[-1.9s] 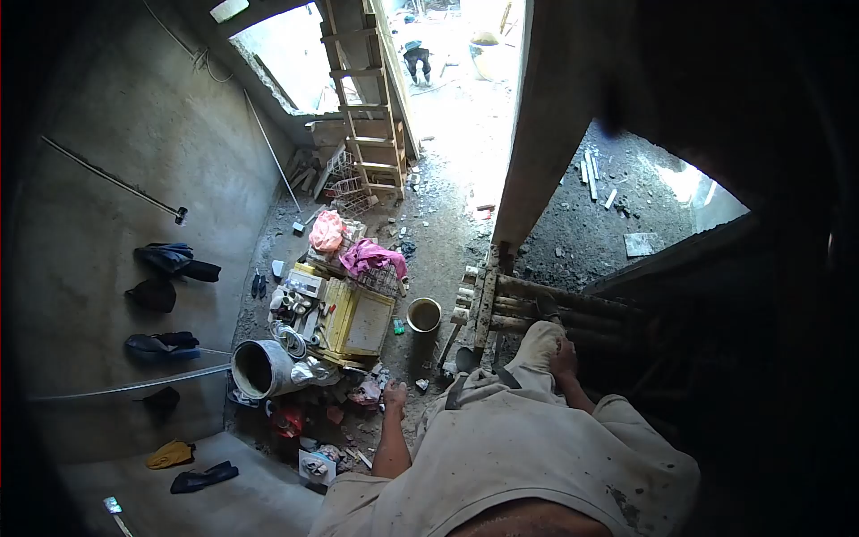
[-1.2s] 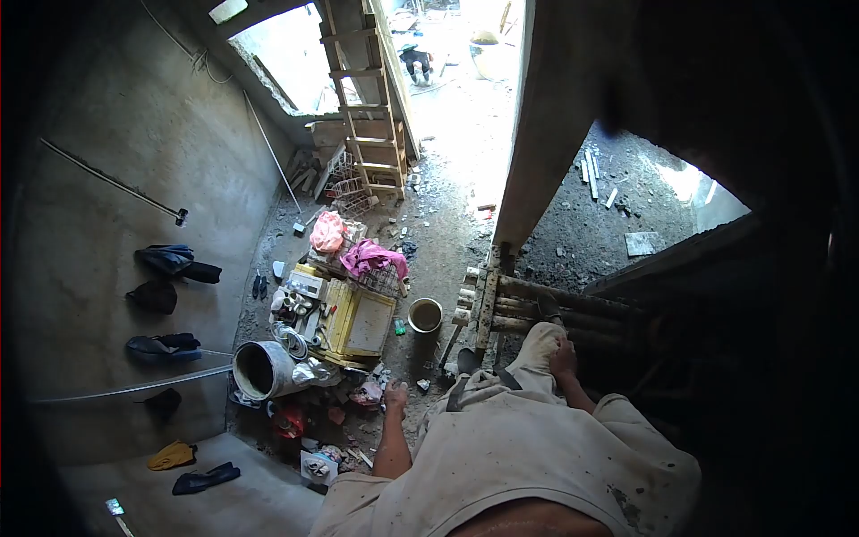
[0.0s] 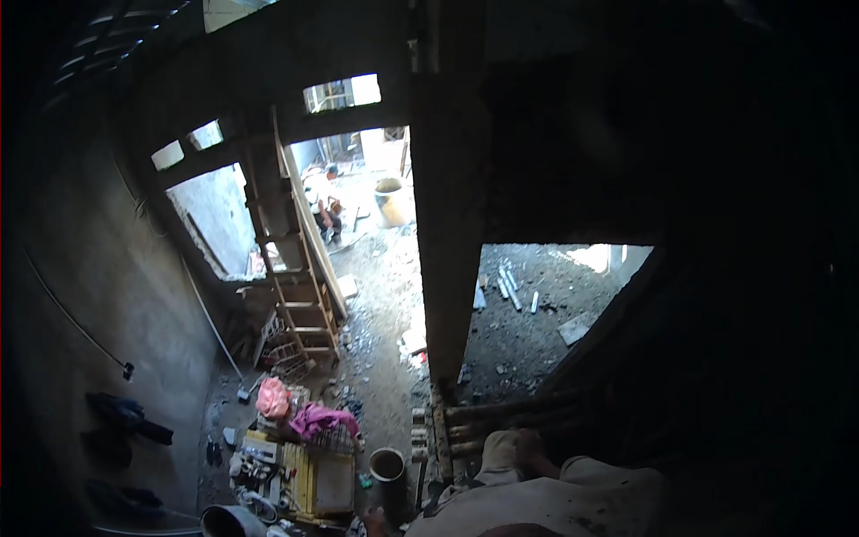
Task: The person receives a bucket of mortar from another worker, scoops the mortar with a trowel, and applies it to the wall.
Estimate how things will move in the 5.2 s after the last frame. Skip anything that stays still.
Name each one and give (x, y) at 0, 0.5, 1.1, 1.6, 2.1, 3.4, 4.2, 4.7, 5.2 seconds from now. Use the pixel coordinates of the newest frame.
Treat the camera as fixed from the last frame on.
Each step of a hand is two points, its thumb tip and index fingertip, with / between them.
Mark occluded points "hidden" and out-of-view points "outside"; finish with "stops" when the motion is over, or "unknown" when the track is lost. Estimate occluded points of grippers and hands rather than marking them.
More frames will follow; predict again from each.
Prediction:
left hand: (380, 502)/(371, 499) (393, 482)/(388, 483) (385, 525)/(378, 525) (389, 508)/(379, 505) (384, 508)/(376, 507) (391, 510)/(382, 510) (390, 509)/(380, 508) (391, 513)/(382, 511) (386, 516)/(376, 515)
right hand: (518, 439)/(518, 430) (544, 424)/(545, 414) (500, 421)/(498, 409) (533, 429)/(532, 418) (522, 421)/(521, 412) (525, 426)/(523, 417) (525, 421)/(522, 414) stops

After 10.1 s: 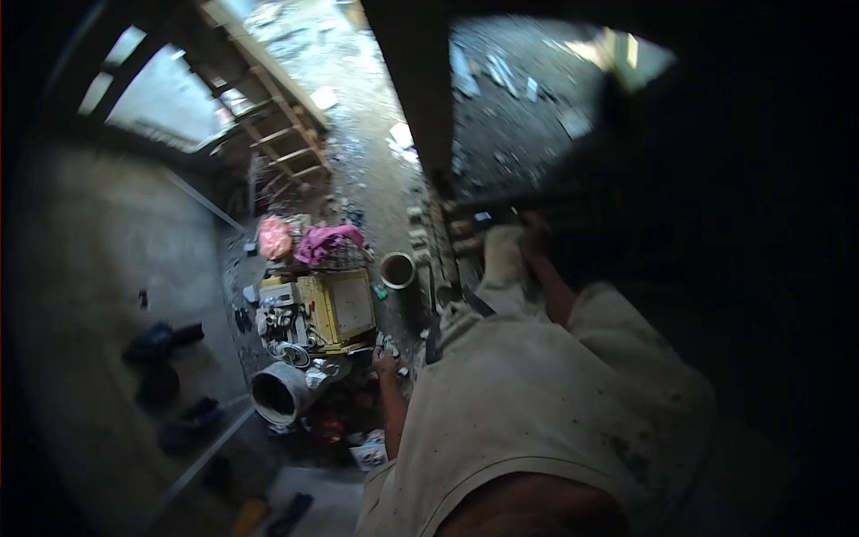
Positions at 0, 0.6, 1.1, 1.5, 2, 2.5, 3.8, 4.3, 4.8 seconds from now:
left hand: (389, 346)/(382, 343) (377, 292)/(366, 288) (392, 298)/(381, 294) (380, 315)/(370, 311) (404, 275)/(395, 266) (390, 295)/(381, 291) (395, 290)/(385, 285) (392, 296)/(382, 290) (406, 287)/(400, 274)
right hand: (529, 222)/(526, 213) (561, 305)/(566, 300) (565, 283)/(569, 274) (563, 294)/(569, 287) (582, 297)/(587, 288) (578, 291)/(583, 283) (577, 296)/(581, 286) (572, 304)/(581, 298) (590, 309)/(596, 306)

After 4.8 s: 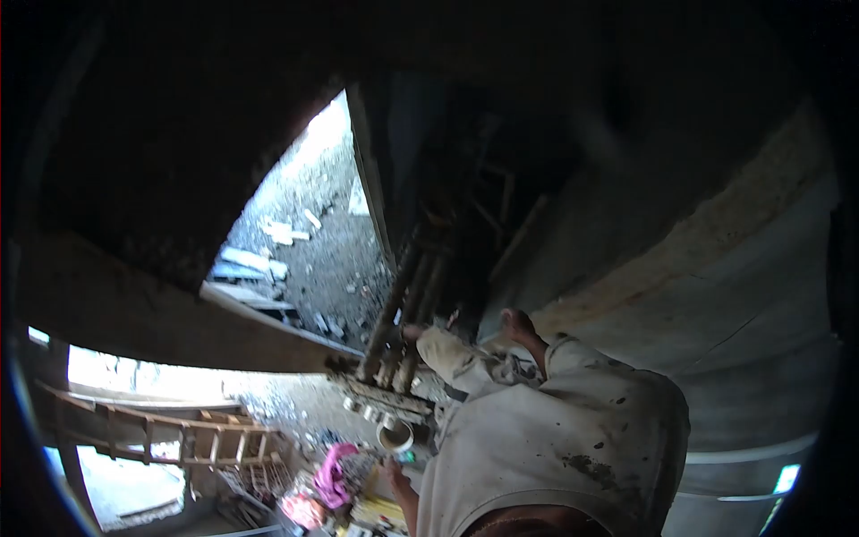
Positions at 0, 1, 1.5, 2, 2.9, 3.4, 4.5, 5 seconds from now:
left hand: (400, 458)/(388, 455) (379, 443)/(362, 446) unknown
right hand: (503, 318)/(504, 310) (442, 315)/(434, 307) unknown

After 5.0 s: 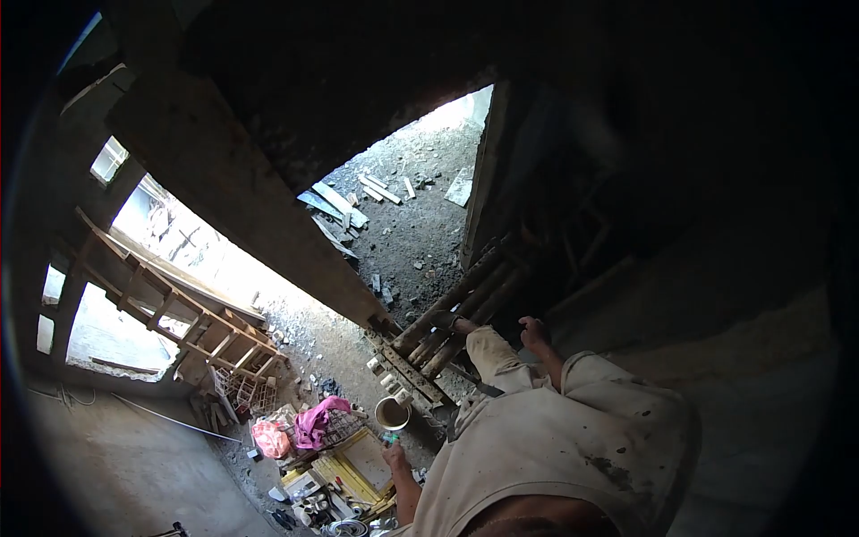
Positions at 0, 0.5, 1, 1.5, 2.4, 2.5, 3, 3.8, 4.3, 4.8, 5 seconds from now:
left hand: (396, 436)/(388, 435) (393, 436)/(384, 436) (396, 436)/(386, 438) (394, 440)/(384, 442) (397, 445)/(390, 447) (399, 449)/(391, 451) (397, 443)/(388, 445) (399, 447)/(391, 449) (395, 446)/(387, 448) (399, 450)/(392, 452) (401, 451)/(394, 452)

